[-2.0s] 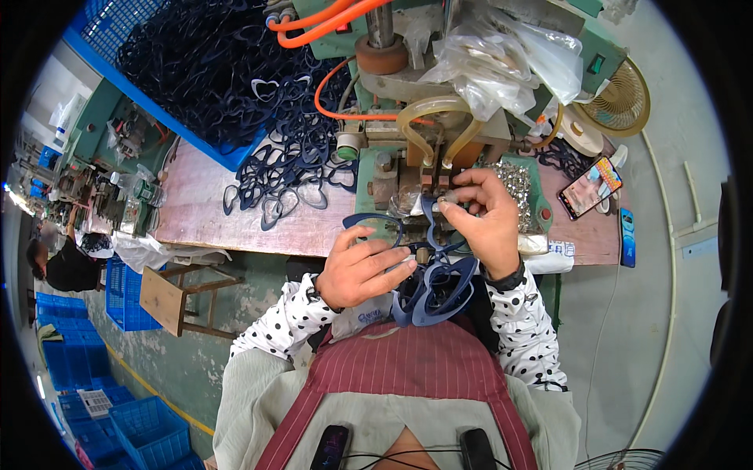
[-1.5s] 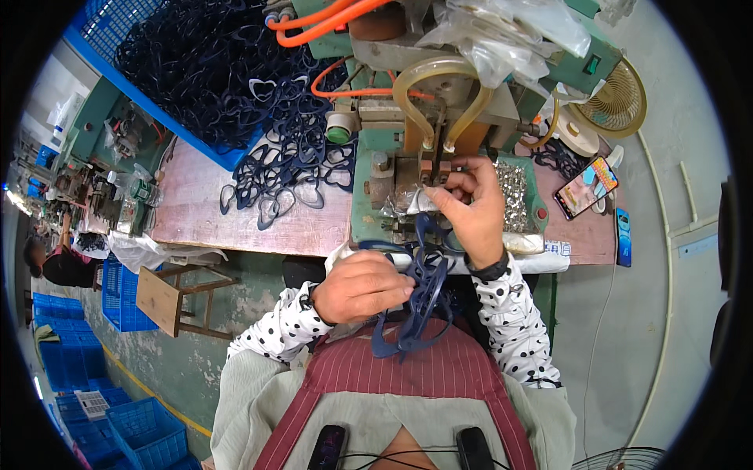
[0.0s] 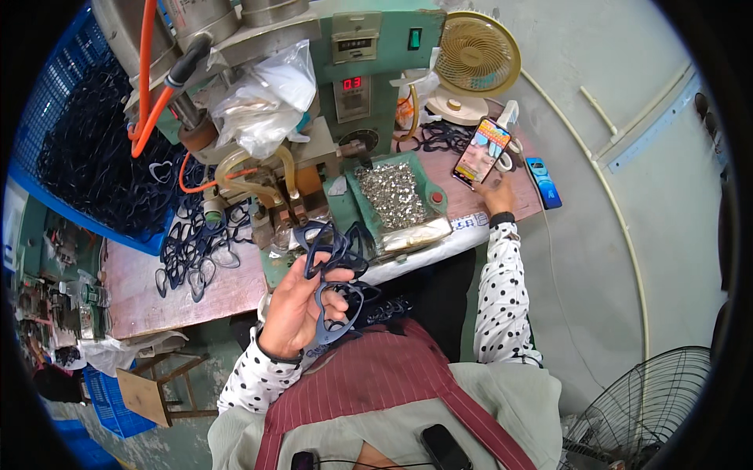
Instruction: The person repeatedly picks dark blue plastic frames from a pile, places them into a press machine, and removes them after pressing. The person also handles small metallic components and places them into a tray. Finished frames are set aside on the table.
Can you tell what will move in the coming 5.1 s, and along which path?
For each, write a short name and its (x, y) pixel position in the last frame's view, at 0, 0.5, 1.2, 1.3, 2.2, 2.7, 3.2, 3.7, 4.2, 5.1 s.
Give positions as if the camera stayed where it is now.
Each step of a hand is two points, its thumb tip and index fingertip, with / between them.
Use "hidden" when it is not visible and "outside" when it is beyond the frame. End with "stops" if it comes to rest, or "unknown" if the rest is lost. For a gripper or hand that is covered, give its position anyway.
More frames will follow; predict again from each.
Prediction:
tangled bunch of dark blue heart-shaped glasses frames: (331, 276) (318, 290) (318, 290) (318, 290) (318, 290) (318, 290) (318, 290) hidden hidden hidden
tangled pair of dark blue heart-shaped glasses frames: hidden hidden hidden hidden (205, 261) (218, 213) (270, 325) (335, 276) (337, 274) (341, 267)
left hand: (310, 268)/(322, 254) (237, 298)/(254, 298) (188, 233)/(187, 231) (196, 211)/(189, 212) (214, 265)/(211, 255) (210, 219)/(211, 224) (260, 331)/(264, 321) (320, 263)/(329, 263) (322, 258)/(335, 258) (359, 313)/(333, 280)
right hand: (475, 185)/(499, 175) (438, 188)/(452, 175) (423, 188)/(426, 186) (420, 189)/(424, 187) (400, 191)/(399, 183) (317, 219)/(327, 189) (327, 211)/(343, 176) (382, 191)/(391, 169) (418, 189)/(426, 174) (398, 199)/(404, 194)

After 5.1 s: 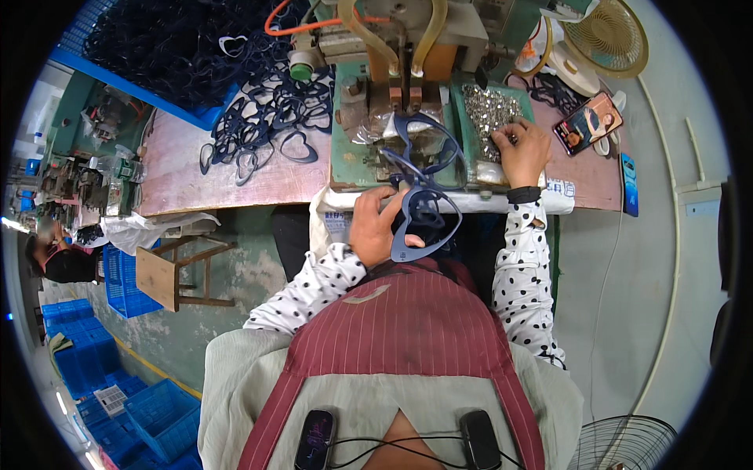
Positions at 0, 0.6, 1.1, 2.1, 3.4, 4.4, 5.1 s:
tangled pair of dark blue heart-shaped glasses frames: (420, 182) (392, 200) (402, 190) (413, 189) (269, 139) (425, 178) (411, 177)
left hand: (422, 239)/(407, 193) (377, 241)/(376, 218) (381, 228)/(403, 198) (389, 219)/(420, 189) (241, 100)/(335, 98) (422, 137)/(443, 149) (353, 136)/(397, 136)
right hand: (495, 133)/(503, 130) (498, 127)/(502, 125) (497, 127)/(501, 123) (497, 131)/(498, 126) (424, 113)/(452, 81) (504, 130)/(510, 121) (507, 134)/(513, 131)

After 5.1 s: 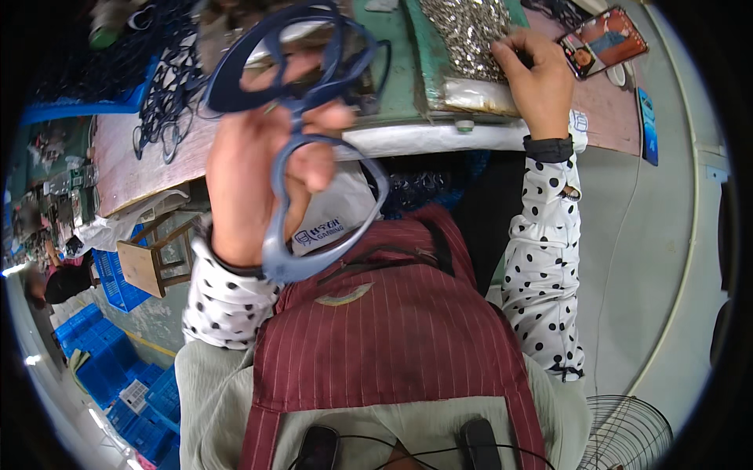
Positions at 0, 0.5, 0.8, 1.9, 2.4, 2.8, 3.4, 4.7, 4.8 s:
left hand: (240, 76)/(316, 59) (353, 223)/(348, 220) (354, 216)/(352, 217) unknown
right hand: (495, 45)/(504, 42) (492, 39)/(501, 39) (496, 37)/(504, 38) (549, 73)/(556, 71) (576, 73)/(581, 74) (588, 75)/(593, 78) (596, 82)/(601, 85) (565, 50)/(563, 52) (556, 47)/(556, 48)

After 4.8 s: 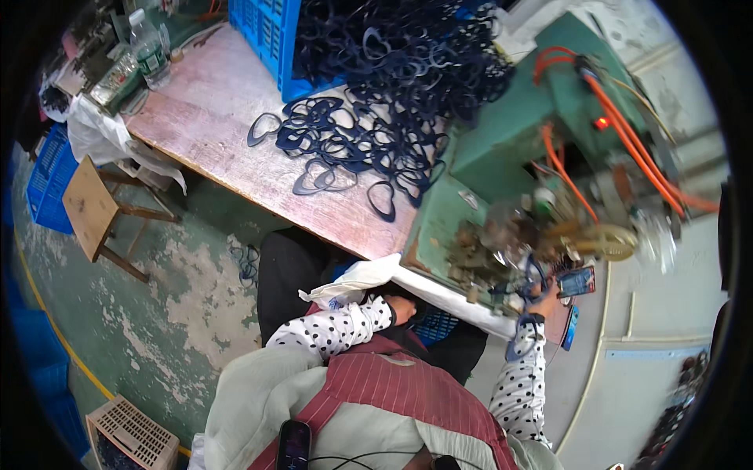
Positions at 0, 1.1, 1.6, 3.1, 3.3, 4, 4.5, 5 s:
tangled pair of dark blue heart-shaped glasses frames: (526, 300) (520, 243) (536, 206) (483, 366) (502, 328) (491, 305) (496, 307) (504, 302)
left hand: (415, 314)/(410, 312) (559, 230)/(547, 238) (572, 178)/(563, 186) (489, 407)/(503, 409) (504, 347)/(524, 351) (489, 321)/(510, 322) (498, 321)/(523, 319) (512, 324)/(535, 318)
right hand: (542, 277)/(541, 278) (533, 272)/(541, 265) (525, 253)/(545, 241) (527, 295)/(530, 287) (523, 285)/(526, 278) (522, 277)/(525, 273) (512, 309)/(527, 294) (521, 341)/(517, 306)

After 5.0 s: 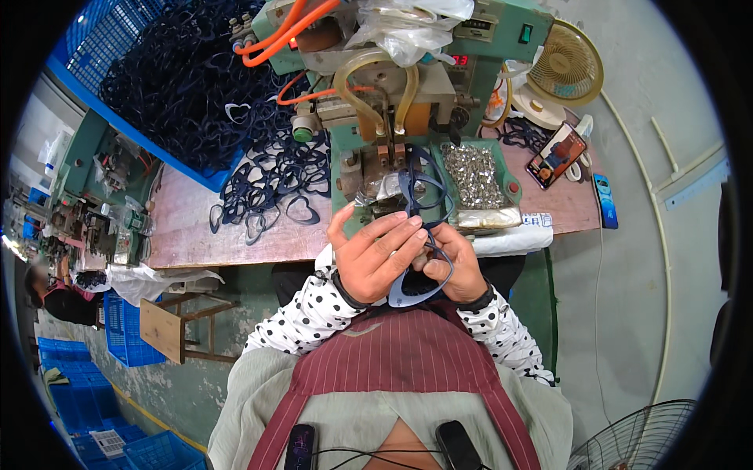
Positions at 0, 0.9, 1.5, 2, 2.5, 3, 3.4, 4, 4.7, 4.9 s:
blue plastic basket of frames: (425, 294) (425, 294) (425, 294) (425, 294) (425, 294) (425, 294) (428, 293) (410, 305) (411, 293) (411, 293)
white woven sack with blue print: hidden (341, 291) (330, 302) (319, 306) (319, 295) (339, 285) (334, 291) (353, 291) stops
left hand: (406, 251)/(419, 233) (372, 315)/(360, 310) (366, 316)/(356, 298) (344, 302)/(337, 284) (337, 306)/(333, 307) (366, 311)/(361, 310) (363, 322)/(361, 318) (353, 286)/(357, 286) (291, 184)/(296, 177) (293, 155)/(287, 155)
right hand: (428, 263)/(415, 229) (478, 285)/(484, 285) (415, 345)/(402, 340) (415, 346)/(402, 342) (410, 342)/(395, 337) (406, 332)/(397, 332) (396, 318)/(400, 320) (400, 324)/(408, 321) (493, 197)/(504, 184) (483, 181)/(487, 179)

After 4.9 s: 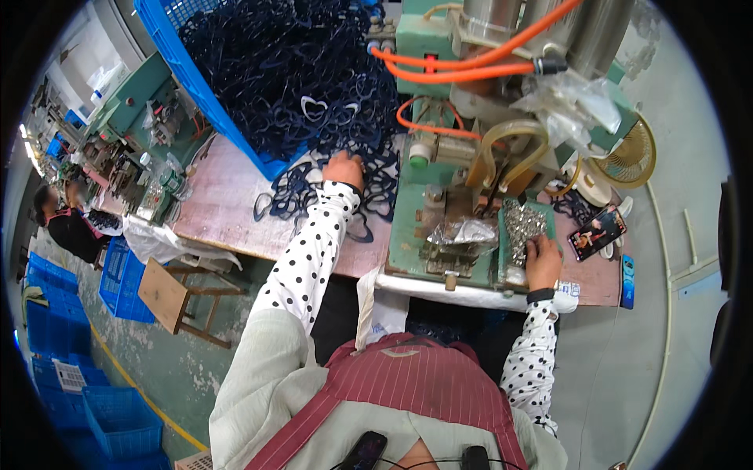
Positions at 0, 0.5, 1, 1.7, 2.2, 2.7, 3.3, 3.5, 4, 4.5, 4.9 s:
dark blue heart-shaped glasses frame: hidden (345, 172) (454, 284) (480, 282) (477, 280) (477, 280) (480, 287) hidden hidden hidden hidden
dark blue heart-shaped glasses frame: (359, 217) (359, 217) (359, 217) (359, 217) (359, 217) (351, 182) (458, 246) (470, 297) (404, 150) (481, 282) (477, 286)
left hand: (361, 167)/(354, 165) (347, 159)/(333, 175) (453, 297)/(472, 280) (476, 299)/(496, 277) (390, 249)/(399, 240) (358, 189)/(360, 189) (474, 292)/(493, 277) (473, 309)/(491, 294) (409, 161)/(421, 150) (475, 290)/(500, 278) (467, 289)/(496, 276)
right hand: (531, 243)/(535, 241) (537, 246)/(538, 243) (537, 248)/(539, 244) (538, 247)/(541, 243) (535, 248)/(537, 244) (520, 237)/(521, 228) (484, 236)/(502, 215) (475, 226)/(499, 203) (475, 227)/(501, 203) (541, 234)/(550, 225) (585, 250)/(600, 255)

